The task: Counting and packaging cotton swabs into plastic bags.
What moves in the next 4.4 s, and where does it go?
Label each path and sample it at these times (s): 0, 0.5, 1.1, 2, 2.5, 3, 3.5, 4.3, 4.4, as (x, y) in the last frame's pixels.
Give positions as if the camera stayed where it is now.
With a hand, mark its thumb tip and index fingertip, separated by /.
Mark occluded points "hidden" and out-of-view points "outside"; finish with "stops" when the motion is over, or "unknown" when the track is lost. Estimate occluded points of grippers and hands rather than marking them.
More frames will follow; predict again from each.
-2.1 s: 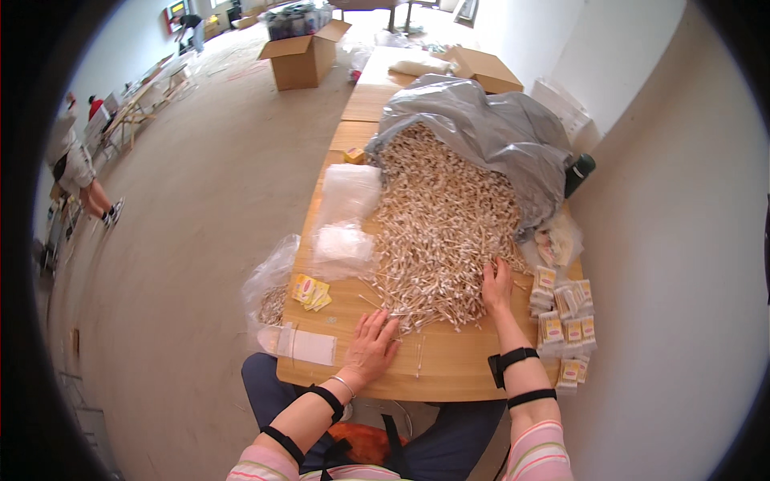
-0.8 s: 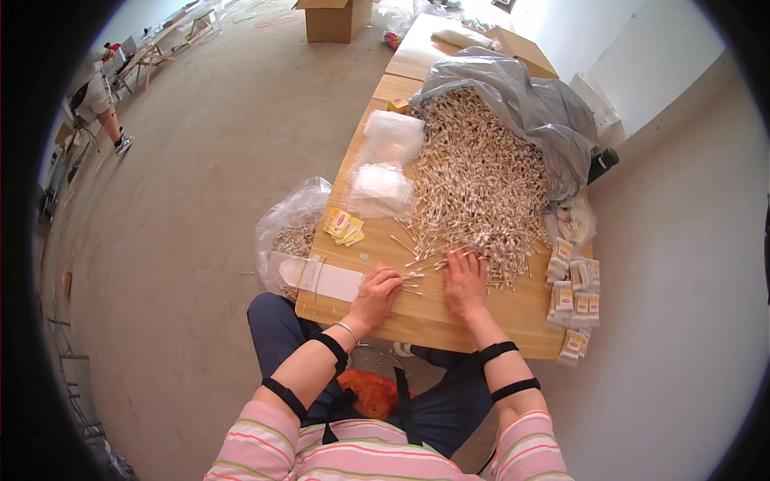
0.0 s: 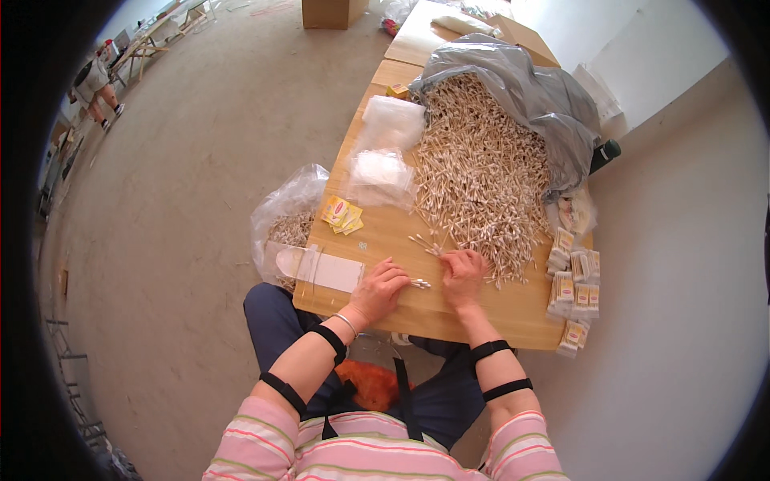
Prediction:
left hand: (401, 286)/(408, 282) (404, 286)/(402, 273) (402, 287)/(402, 281) (403, 284)/(398, 252) (392, 268)/(398, 250) (401, 263)/(404, 257) (398, 265)/(398, 262) (380, 280)/(384, 263) (394, 289)/(398, 273)
right hand: (445, 261)/(445, 257) (465, 265)/(462, 258) (446, 256)/(448, 254) (419, 259)/(421, 257) (422, 264)/(426, 262) (419, 263)/(420, 260) (413, 263)/(418, 262) (450, 283)/(452, 276) (451, 280)/(452, 274)

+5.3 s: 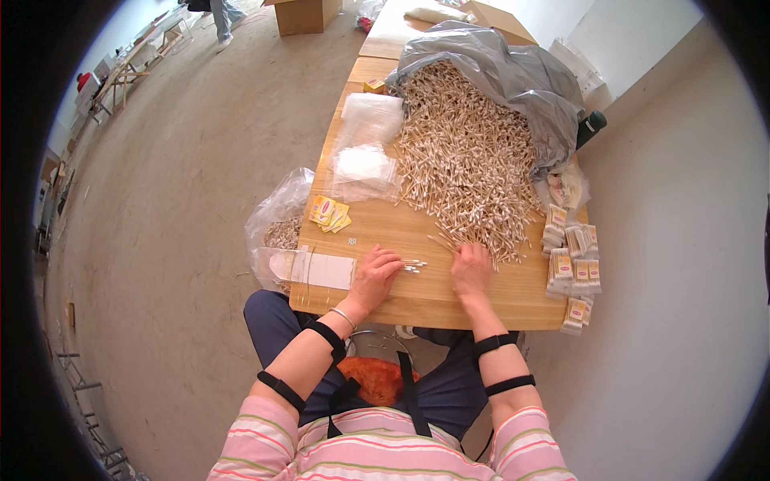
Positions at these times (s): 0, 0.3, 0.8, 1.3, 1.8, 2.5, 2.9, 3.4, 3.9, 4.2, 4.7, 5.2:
bunch of cotton swabs: (410, 266) (404, 266) (413, 270) (398, 267) (385, 274) (403, 276) (404, 269) (389, 268) (390, 273) stops
left hand: (397, 270)/(400, 264) (397, 272)/(394, 246) (401, 283)/(404, 263) (384, 272)/(383, 242) (369, 254)/(373, 237) (394, 292)/(395, 255) (393, 265)/(382, 237) (367, 251)/(371, 236) (369, 250)/(374, 237) (360, 248)/(370, 235) stops
right hand: (456, 253)/(458, 251) (417, 261)/(414, 254) (460, 265)/(459, 264) (424, 261)/(430, 242) (375, 302)/(397, 261) (428, 278)/(442, 250) (425, 265)/(438, 246) (408, 260)/(416, 239) (400, 268)/(402, 247) (408, 269)/(402, 259) (409, 270)/(402, 258) (405, 276)/(400, 264)

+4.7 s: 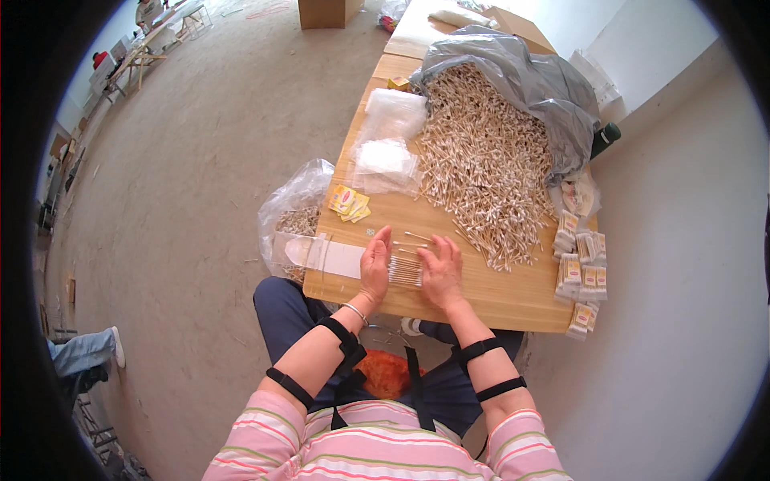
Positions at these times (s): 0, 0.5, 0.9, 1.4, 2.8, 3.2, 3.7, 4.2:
right hand: (423, 265)/(417, 252) (419, 271)/(415, 258) (444, 263)/(442, 248) (425, 287)/(437, 260) (417, 264)/(428, 242) (401, 285)/(419, 252) (391, 294)/(413, 257) (380, 297)/(412, 256)

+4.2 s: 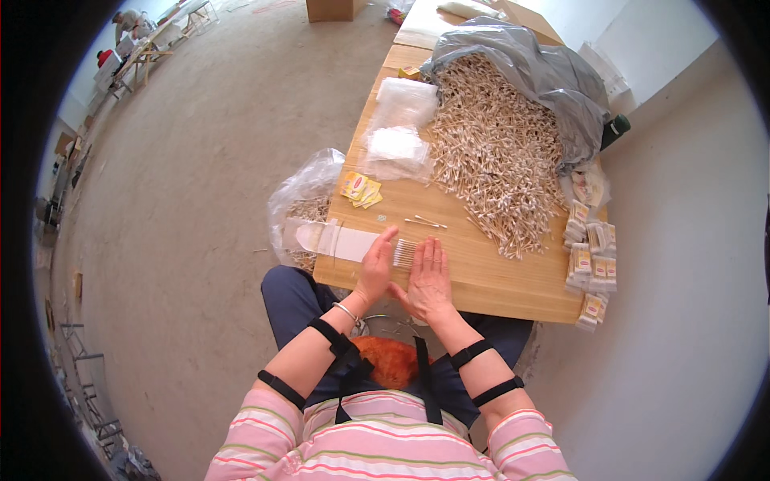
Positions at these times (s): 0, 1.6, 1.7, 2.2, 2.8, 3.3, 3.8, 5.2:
bunch of cotton swabs: (407, 254) (406, 253) (407, 254) (407, 254) (409, 254) (407, 256) (407, 253) (364, 245)
left hand: (382, 239)/(393, 228) (414, 301)/(407, 263) (414, 301)/(407, 262) (414, 294)/(407, 257) (418, 285)/(408, 249) (406, 274)/(403, 241) (402, 270)/(401, 240) (347, 230)/(355, 217)
right hand: (391, 284)/(424, 243) (395, 282)/(424, 240) (395, 282)/(424, 241) (397, 282)/(424, 241) (404, 282)/(424, 242) (396, 281)/(424, 241) (390, 285)/(422, 243) (354, 270)/(376, 235)

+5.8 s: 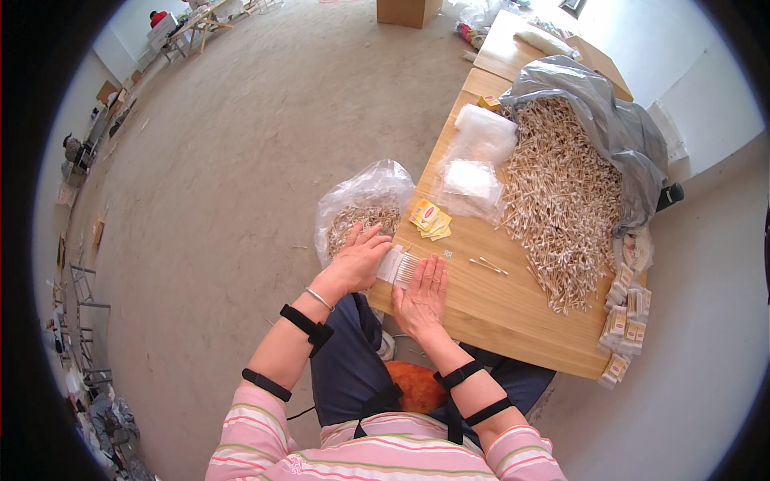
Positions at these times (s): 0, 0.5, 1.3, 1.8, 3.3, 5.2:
bunch of cotton swabs: (409, 272) (401, 269) (406, 272) (399, 267) (403, 272) (379, 266)
left hand: (371, 272)/(389, 243) (375, 278)/(392, 248) (376, 279)/(392, 249) (378, 279)/(394, 249) (390, 247)/(386, 245) (384, 247)/(383, 244)

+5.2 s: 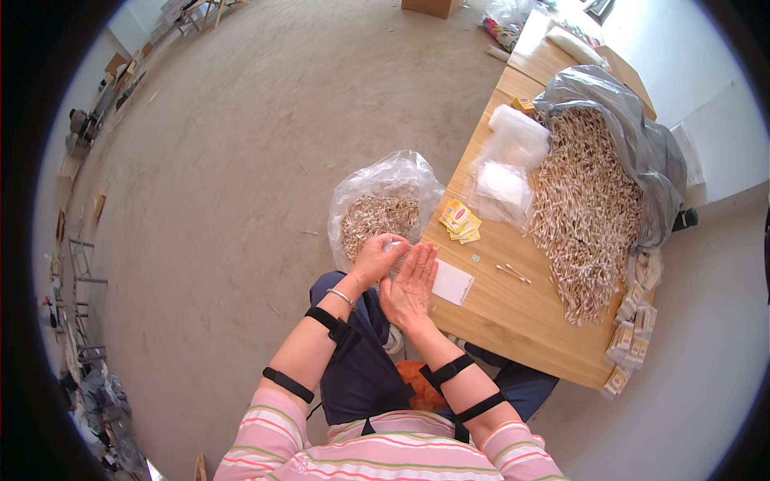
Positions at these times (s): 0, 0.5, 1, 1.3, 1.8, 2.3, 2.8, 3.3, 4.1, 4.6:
bunch of cotton swabs: (399, 263) (400, 259) (408, 260) (409, 259) (404, 258) (408, 260) stops
small clear plastic bag: (395, 256) (398, 257) (405, 258) (405, 258) (401, 256) (406, 259) stops
yellow label card: hidden hidden hidden hidden hidden (457, 215) (456, 213) (468, 212) (445, 247) (427, 266)
right hand: (384, 277)/(422, 246) (388, 281)/(421, 245) (392, 289)/(434, 261) (388, 289)/(433, 262) unknown

